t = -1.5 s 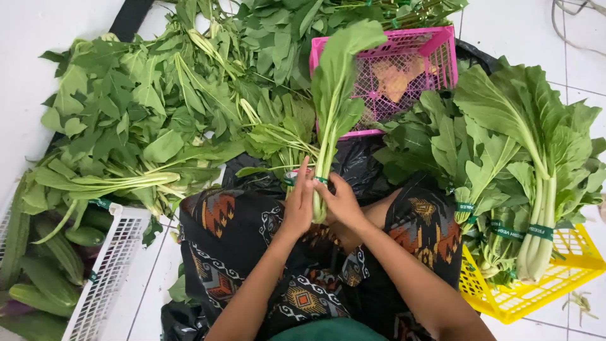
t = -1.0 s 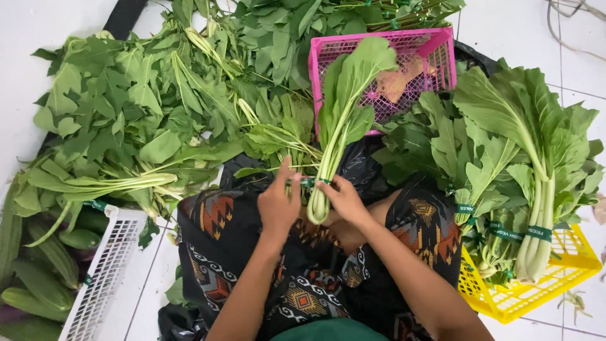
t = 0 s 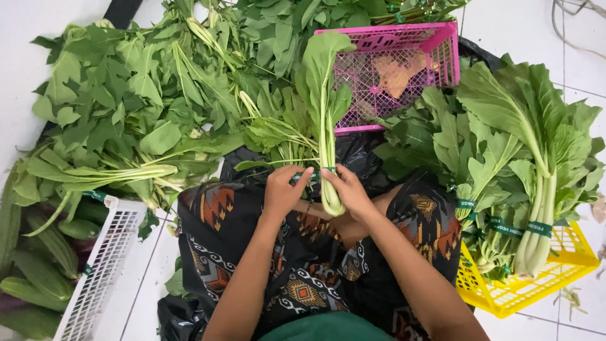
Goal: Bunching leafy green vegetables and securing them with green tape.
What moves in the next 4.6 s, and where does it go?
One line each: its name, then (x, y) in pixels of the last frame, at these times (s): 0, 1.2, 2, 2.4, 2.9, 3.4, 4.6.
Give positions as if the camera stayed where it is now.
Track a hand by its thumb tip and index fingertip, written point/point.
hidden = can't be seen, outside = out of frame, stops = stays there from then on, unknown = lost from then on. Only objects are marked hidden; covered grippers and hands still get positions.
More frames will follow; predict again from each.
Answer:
large bunch of mustard greens: (326, 121) (295, 120) (304, 127) (309, 129) (311, 125) (288, 124) (220, 137)
roll of green tape: (302, 178) hidden (311, 171) (316, 166) (319, 167) (325, 164) (270, 152)
left hand: (310, 169)/(304, 170) (334, 169)/(330, 154) (305, 178)/(312, 174) (305, 171)/(315, 174) (304, 173)/(313, 178) (300, 168)/(306, 168) (253, 164)/(250, 163)
right hand: (323, 172)/(322, 176) (319, 186)/(313, 172) (307, 177)/(319, 174) (323, 170)/(325, 171) (329, 170)/(330, 166) (333, 165)/(332, 164) (313, 192)/(316, 186)

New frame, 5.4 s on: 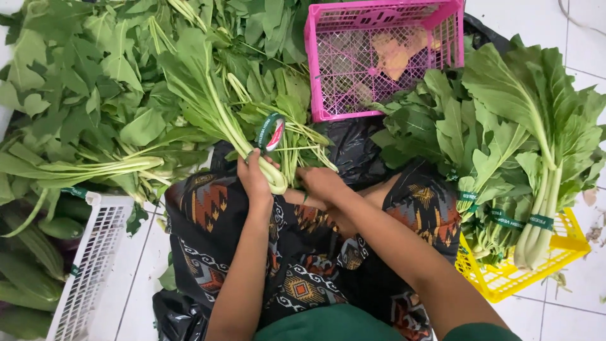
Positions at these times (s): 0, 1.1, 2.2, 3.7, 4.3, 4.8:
large bunch of mustard greens: (220, 114) (225, 111) (249, 108) (248, 118) (275, 109) (277, 107)
roll of green tape: (272, 133) (271, 132) (291, 134) (280, 132) (312, 143) (316, 146)
small scissors: hidden hidden (326, 154) (302, 176) (309, 188) (316, 194)
left hand: (256, 151)/(251, 147) (263, 150)/(258, 148) (280, 156)/(266, 144) (275, 154)/(274, 149) (288, 151)/(288, 148) (288, 150)/(290, 145)
right hand: (306, 183)/(299, 174) (323, 186)/(323, 183) (321, 174)/(332, 183) (302, 179)/(304, 174) (312, 193)/(310, 178) (314, 205)/(314, 196)

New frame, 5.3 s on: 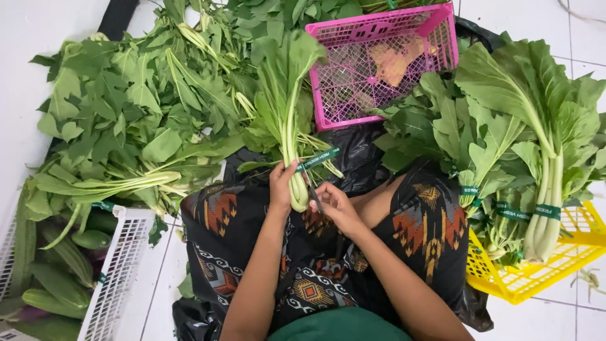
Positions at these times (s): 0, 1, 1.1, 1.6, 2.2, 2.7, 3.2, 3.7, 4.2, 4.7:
large bunch of mustard greens: (288, 121) (290, 125) (289, 125) (285, 123) (276, 117) (285, 117) (300, 139) (412, 142) (543, 130) (527, 153)
roll of green tape: (319, 158) (325, 196) stops
small scissors: (314, 195) (304, 193) (304, 193) (302, 195) (318, 195) (345, 172) stops
left hand: (297, 162)/(300, 159) (300, 162)/(300, 162) (300, 161)/(299, 162) (296, 159)/(296, 163) (295, 166)/(295, 165) (300, 168)/(306, 163) (321, 152)/(335, 147) (491, 196)/(487, 183) outside outside
right hand: (312, 203)/(314, 198) (313, 205)/(314, 194) (312, 203)/(315, 201) (308, 203)/(312, 198) (313, 194)/(327, 185) (311, 192)/(313, 178) (362, 203)/(365, 192) (483, 265)/(519, 241) (593, 257)/outside (595, 248)/outside

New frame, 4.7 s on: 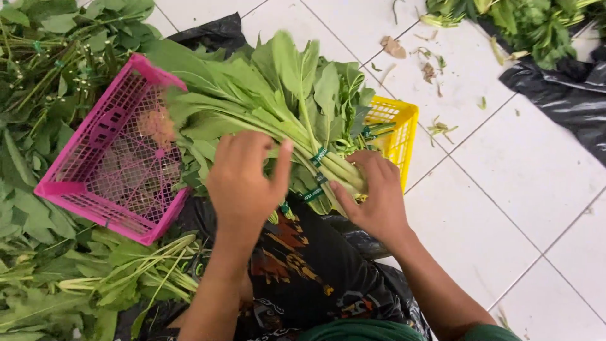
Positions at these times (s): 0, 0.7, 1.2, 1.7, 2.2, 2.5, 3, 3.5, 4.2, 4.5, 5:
small bunch of thin-stemmed greens: (147, 267) (147, 267) (147, 267) (147, 267) (149, 271) (145, 275) (131, 279) (139, 271) (140, 266) (118, 273) (139, 266)
left hand: (292, 142)/(273, 149) (337, 165)/(333, 137) (227, 205)/(217, 185) (126, 296)/(132, 299) (172, 290)/(155, 281) (149, 298)/(154, 293) (126, 301)/(114, 296) (178, 279)/(154, 283) (161, 287)/(162, 285) (130, 297)/(137, 294) (152, 294)/(132, 295)
right hand: (334, 182)/(348, 160) (330, 188)/(336, 156) (321, 175)/(326, 153) (154, 308)/(139, 302) (198, 287)/(190, 274) (200, 262)/(201, 253) (171, 280)/(153, 257) (170, 280)/(166, 261) (178, 268)/(179, 253) (158, 274)/(159, 262) (185, 255)/(194, 241)

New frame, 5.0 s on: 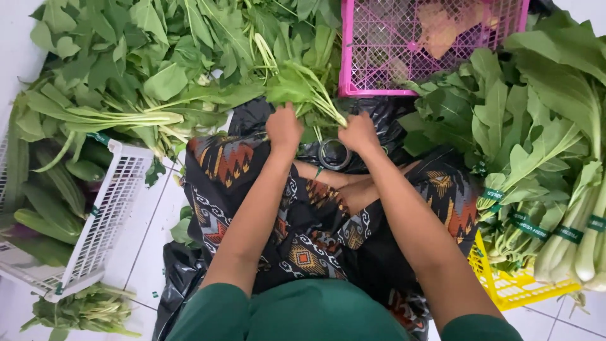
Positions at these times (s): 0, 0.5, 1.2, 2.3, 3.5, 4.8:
small bunch of thin-stemmed greens: (303, 95) (312, 70) (306, 90) (315, 97) (316, 101) (312, 103)
left hand: (297, 122)/(286, 106) (296, 95)/(302, 97) (294, 110)/(293, 112) (335, 128)/(329, 120) (329, 129)/(326, 129) (339, 123)/(319, 123)
right hand: (338, 128)/(348, 127) (359, 90)/(358, 92) (319, 116)/(326, 128) (335, 103)/(330, 110) (350, 99)/(344, 106) (351, 94)/(341, 110)

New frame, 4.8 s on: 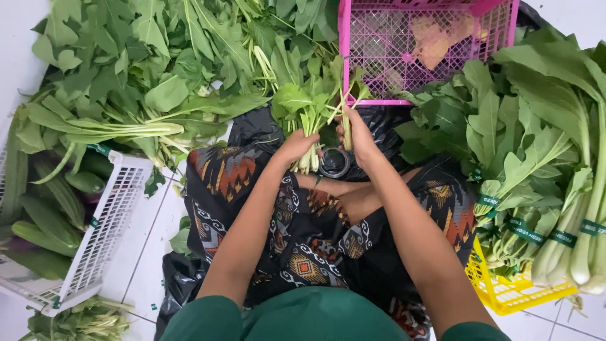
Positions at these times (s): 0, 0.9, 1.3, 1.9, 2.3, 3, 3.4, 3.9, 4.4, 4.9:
small bunch of thin-stemmed greens: (309, 114) (304, 106) (307, 106) (307, 105) (304, 95) (305, 104) stops
left hand: (336, 133)/(316, 133) (316, 119)/(309, 131) (322, 123)/(315, 138) (319, 120)/(314, 128) (312, 112)/(314, 126) (322, 126)/(319, 134) (320, 111)/(314, 126) (315, 96)/(316, 118) (333, 121)/(317, 129) (324, 132)/(313, 132)
right hand: (347, 106)/(337, 120) (328, 135)/(325, 144) (323, 143)/(321, 150) (331, 119)/(328, 127) (349, 106)/(342, 111) (396, 113)/(391, 103) (316, 139)/(320, 135) (323, 129)/(322, 123) (330, 150)/(323, 118) (322, 151)/(333, 144)

